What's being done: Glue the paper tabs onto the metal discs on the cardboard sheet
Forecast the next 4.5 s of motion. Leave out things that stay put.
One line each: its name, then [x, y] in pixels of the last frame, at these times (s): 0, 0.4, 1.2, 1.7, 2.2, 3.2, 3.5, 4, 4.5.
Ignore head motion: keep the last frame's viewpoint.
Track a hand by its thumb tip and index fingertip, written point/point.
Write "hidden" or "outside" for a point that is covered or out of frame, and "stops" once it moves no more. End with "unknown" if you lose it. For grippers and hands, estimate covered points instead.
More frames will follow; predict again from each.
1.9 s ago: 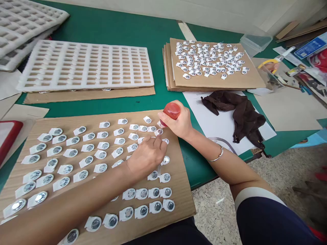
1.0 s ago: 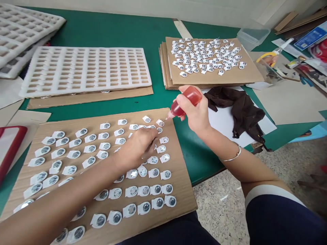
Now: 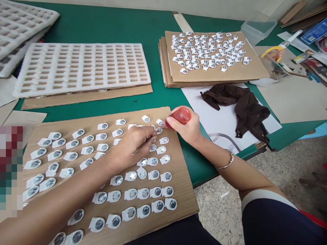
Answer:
red squeeze glue bottle: [179, 117] [178, 118] [178, 120] [177, 121] [176, 122] [175, 124] [174, 124] [175, 122] [203, 102]
metal tweezers: [144, 144] [144, 144] [144, 144] [144, 143] [141, 138] [142, 134] [141, 134] [142, 134] [125, 138]
left hand: [152, 138]/[156, 142] [152, 138]/[156, 141] [153, 137]/[156, 141] [153, 137]/[154, 142] [152, 136]/[155, 138] [155, 135]/[155, 135] [155, 134]/[155, 136] [155, 134]/[155, 136] [151, 133]/[149, 131]
right hand: [167, 118]/[174, 117] [166, 120]/[173, 118] [165, 121]/[172, 121] [165, 121]/[173, 122] [165, 122]/[172, 123] [164, 124]/[169, 123] [163, 125]/[168, 123] [165, 121]/[170, 120] [220, 86]/[199, 98]

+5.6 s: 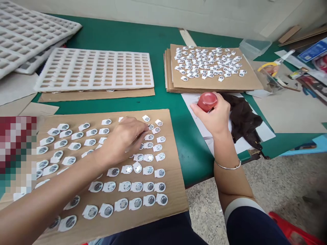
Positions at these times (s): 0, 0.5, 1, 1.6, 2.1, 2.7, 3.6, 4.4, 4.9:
red squeeze glue bottle: [207, 102] [185, 113] [187, 114] [187, 114] [187, 114] [187, 114] [187, 114] [209, 83] [216, 90]
metal tweezers: [137, 140] hidden hidden hidden [156, 147] [158, 148] [121, 97] [138, 137] [133, 119]
dark brown cloth: [243, 118] [243, 118] [241, 116] [216, 132] [212, 131] [213, 132] [234, 127] stops
left hand: [145, 135]/[149, 135] [147, 135]/[153, 133] [143, 133]/[148, 136] [142, 133]/[156, 129] [145, 135]/[156, 133] [146, 134]/[155, 134] [133, 111]/[143, 110] [152, 137]/[153, 133] [151, 122]/[153, 128]
right hand: [190, 106]/[202, 102] [192, 113]/[187, 110] [211, 102]/[207, 98] [166, 128]/[165, 126] [162, 129]/[163, 128] [162, 128]/[165, 129] [196, 115]/[193, 104] [206, 81]/[197, 91] [230, 75]/[212, 90]

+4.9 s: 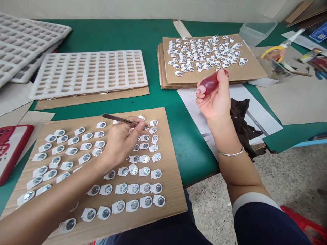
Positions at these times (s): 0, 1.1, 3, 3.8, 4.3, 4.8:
red squeeze glue bottle: [212, 82] [211, 83] [163, 117] [157, 123] stops
metal tweezers: [124, 120] [149, 112] hidden hidden hidden hidden
left hand: [144, 123]/[147, 128] [151, 124]/[153, 121] unknown
right hand: [227, 64]/[207, 83] [220, 67]/[206, 85] [152, 117]/[159, 120] [145, 127]/[153, 129] stops

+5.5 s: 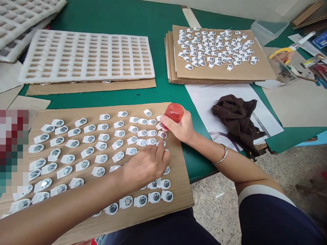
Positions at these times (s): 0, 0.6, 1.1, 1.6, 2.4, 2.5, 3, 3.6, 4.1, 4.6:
red squeeze glue bottle: [173, 115] [174, 114] [175, 115] [175, 115] [193, 137] [193, 137] [189, 136] [189, 136] [188, 138] [188, 138]
metal tweezers: hidden hidden hidden [151, 162] [146, 140] stops
left hand: [160, 153]/[162, 158] [157, 152]/[160, 158] [152, 151]/[158, 157] [155, 150]/[157, 156] [152, 141]/[155, 144] stops
right hand: [160, 116]/[167, 118] [161, 117]/[168, 118] [162, 118]/[170, 120] [161, 120]/[169, 118] [185, 135]/[190, 130] [185, 135]/[189, 129] [182, 135]/[186, 129] [181, 136]/[185, 129] stops

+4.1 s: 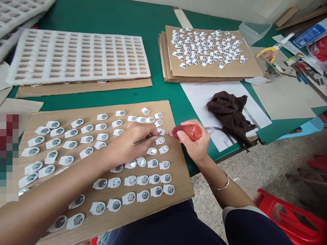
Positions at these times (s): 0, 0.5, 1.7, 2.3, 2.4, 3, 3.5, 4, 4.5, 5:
red squeeze glue bottle: [186, 132] [186, 133] [182, 134] [220, 104] [219, 90] [196, 103] [182, 114] [168, 124] stops
metal tweezers: [145, 140] [145, 139] [144, 137] [139, 136] [137, 143] [146, 153] hidden hidden hidden hidden
left hand: [153, 138]/[156, 142] [153, 138]/[155, 142] [151, 137]/[156, 138] [155, 136]/[154, 136] [155, 141]/[153, 141] [157, 149]/[157, 150] [156, 159]/[159, 163] [162, 163]/[163, 167] stops
right hand: [179, 132]/[183, 126] [178, 132]/[182, 127] [176, 133]/[179, 127] [238, 91]/[210, 97] [240, 75]/[209, 86] [197, 92]/[184, 97] [174, 108]/[174, 115] [152, 132]/[162, 129] stops

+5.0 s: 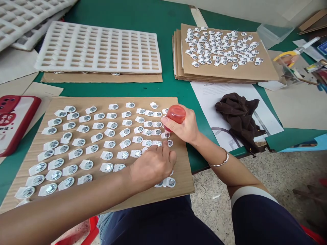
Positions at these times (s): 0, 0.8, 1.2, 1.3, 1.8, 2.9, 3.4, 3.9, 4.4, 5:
red squeeze glue bottle: [175, 117] [176, 114] [177, 114] [177, 114] [180, 113] [195, 133] stops
left hand: [165, 154]/[166, 158] [164, 154]/[166, 158] [163, 152]/[166, 157] [163, 152]/[165, 157] [159, 151]/[163, 157] [161, 144]/[160, 150] [161, 144]/[160, 151] [162, 144]/[160, 151] stops
right hand: [160, 121]/[168, 121] [162, 117]/[171, 119] [164, 116]/[170, 114] [164, 116]/[169, 113] [166, 117]/[173, 114] [185, 132]/[190, 129] [184, 132]/[189, 130] stops

